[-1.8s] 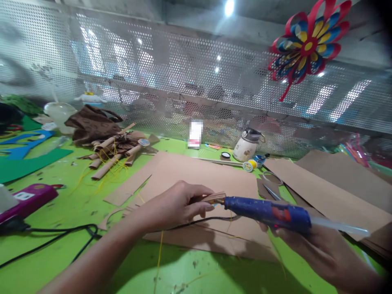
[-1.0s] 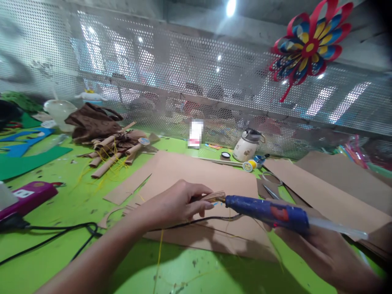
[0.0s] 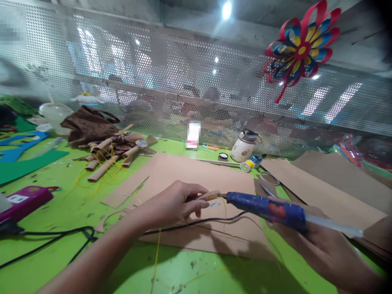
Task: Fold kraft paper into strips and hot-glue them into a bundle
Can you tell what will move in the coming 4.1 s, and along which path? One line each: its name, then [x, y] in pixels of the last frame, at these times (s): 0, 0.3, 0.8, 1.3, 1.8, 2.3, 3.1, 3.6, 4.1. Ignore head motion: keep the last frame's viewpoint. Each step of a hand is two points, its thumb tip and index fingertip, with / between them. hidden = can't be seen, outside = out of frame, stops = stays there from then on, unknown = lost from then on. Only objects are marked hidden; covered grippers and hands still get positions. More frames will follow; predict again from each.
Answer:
blue hot glue gun: [270, 210] [272, 208] [253, 181] [227, 172] [224, 176] [225, 180] stops
pleated kraft paper bundle with yellow thread: [205, 197] [205, 197] [204, 195] [208, 202] [207, 203] [212, 202] [211, 204] [211, 206] [211, 209]
left hand: [210, 204]/[211, 206] [210, 203]/[210, 207] [211, 200]/[211, 204] [215, 205]/[211, 212] [214, 205]/[207, 213] [218, 206]/[215, 210] [216, 207]/[214, 213] [215, 210]/[213, 218] [216, 213]/[210, 221]
right hand: [275, 227]/[264, 208] [276, 224]/[267, 211] [250, 190]/[250, 185] [229, 180]/[229, 174] [227, 182]/[228, 175] [217, 209]/[216, 182] [220, 206]/[216, 196] [213, 206]/[212, 197] [215, 208]/[212, 201]

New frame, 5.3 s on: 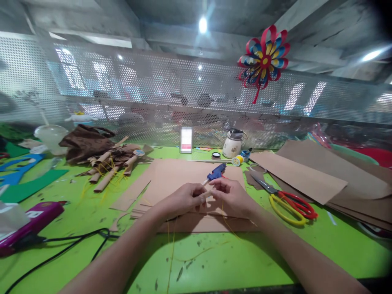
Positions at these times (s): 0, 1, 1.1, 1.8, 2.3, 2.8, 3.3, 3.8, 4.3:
pleated kraft paper bundle with yellow thread: [207, 194] [208, 193] [208, 194] [212, 193] [212, 196] [211, 198] [213, 196] [210, 201] [212, 202]
right hand: [212, 191]/[209, 186] [214, 194]/[209, 187] [214, 194]/[209, 188] [217, 195]/[217, 199] [216, 197]/[215, 202] [215, 204]/[211, 206] [215, 201]/[211, 204] [214, 204]/[210, 207] [215, 209]/[214, 209]

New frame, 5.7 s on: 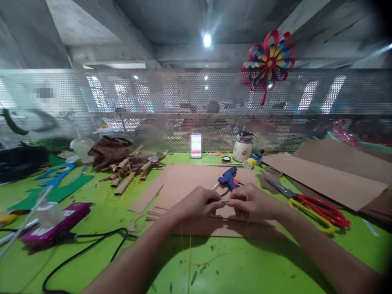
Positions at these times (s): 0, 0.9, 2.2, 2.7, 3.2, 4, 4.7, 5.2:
pleated kraft paper bundle with yellow thread: [224, 202] [224, 195] [222, 200] [223, 200] [223, 194] [223, 193] [221, 198] [223, 202]
left hand: [225, 205]/[222, 210] [220, 197]/[217, 204] [222, 204]/[221, 208] [225, 204]/[224, 208] [221, 198]/[215, 206] [219, 196]/[219, 203] [226, 203]/[220, 207] [224, 204]/[221, 210]
right hand: [228, 203]/[235, 213] [232, 195]/[237, 205] [229, 200]/[231, 208] [230, 200]/[233, 207] [231, 193]/[233, 200] [231, 190]/[234, 199] [224, 199]/[224, 205] [223, 203]/[225, 211]

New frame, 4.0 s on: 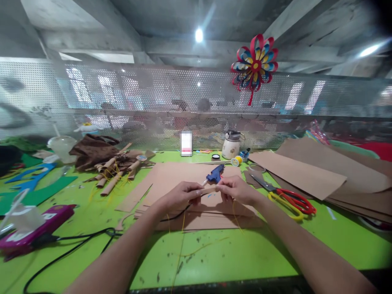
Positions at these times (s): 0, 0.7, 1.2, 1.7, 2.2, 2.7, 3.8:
pleated kraft paper bundle with yellow thread: [209, 190] [207, 195] [209, 199] [208, 201] [208, 200] [209, 200] [207, 203]
left hand: [205, 193]/[205, 200] [211, 200]/[206, 203] [209, 201]/[207, 206] [210, 202]/[206, 208] [209, 202]/[208, 209] [206, 202]/[206, 210] [211, 204]/[209, 209]
right hand: [216, 188]/[219, 196] [209, 196]/[210, 201] [209, 200]/[210, 207] [208, 202]/[212, 210] [212, 201]/[212, 207] [210, 201]/[211, 207] [209, 207]/[212, 210]

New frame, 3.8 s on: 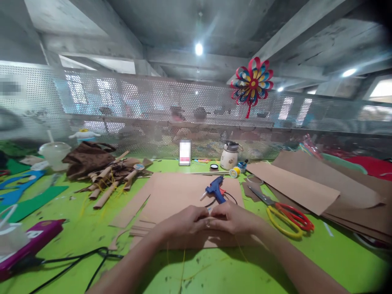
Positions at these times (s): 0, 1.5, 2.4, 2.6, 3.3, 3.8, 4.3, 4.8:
pleated kraft paper bundle with yellow thread: [208, 219] [207, 216] [209, 205] [213, 199] [213, 191] [208, 193] [206, 193] [202, 195]
left hand: [213, 220]/[210, 226] [209, 221]/[207, 221] [202, 199]/[208, 197] [192, 184]/[194, 187] [209, 196]/[206, 213] [204, 190]/[209, 193] [205, 190]/[211, 197] [205, 193]/[207, 194]
right hand: [211, 223]/[213, 226] [212, 220]/[212, 226] [213, 209]/[219, 218] [216, 202]/[218, 209] [215, 201]/[213, 191] [210, 212]/[208, 187] [211, 209]/[206, 190] [208, 212]/[202, 197]

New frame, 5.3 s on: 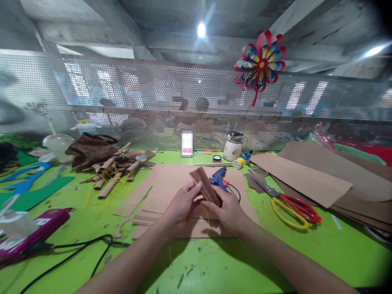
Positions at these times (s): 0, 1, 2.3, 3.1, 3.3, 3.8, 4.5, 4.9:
pleated kraft paper bundle with yellow thread: [205, 186] [209, 201] [209, 198] [208, 199] [207, 199] [211, 197] stops
left hand: [204, 183]/[210, 184] [210, 200]/[209, 207] [207, 198]/[208, 206] [208, 198]/[209, 207] [208, 198]/[211, 206] [209, 199]/[210, 208] [208, 200]/[214, 205] [206, 200]/[207, 209]
right hand: [206, 201]/[203, 189] [218, 208]/[205, 206] [214, 197]/[205, 199] [213, 196]/[207, 198] [212, 196]/[208, 198] [211, 198]/[212, 200] [216, 198]/[213, 198] [216, 198]/[213, 198]

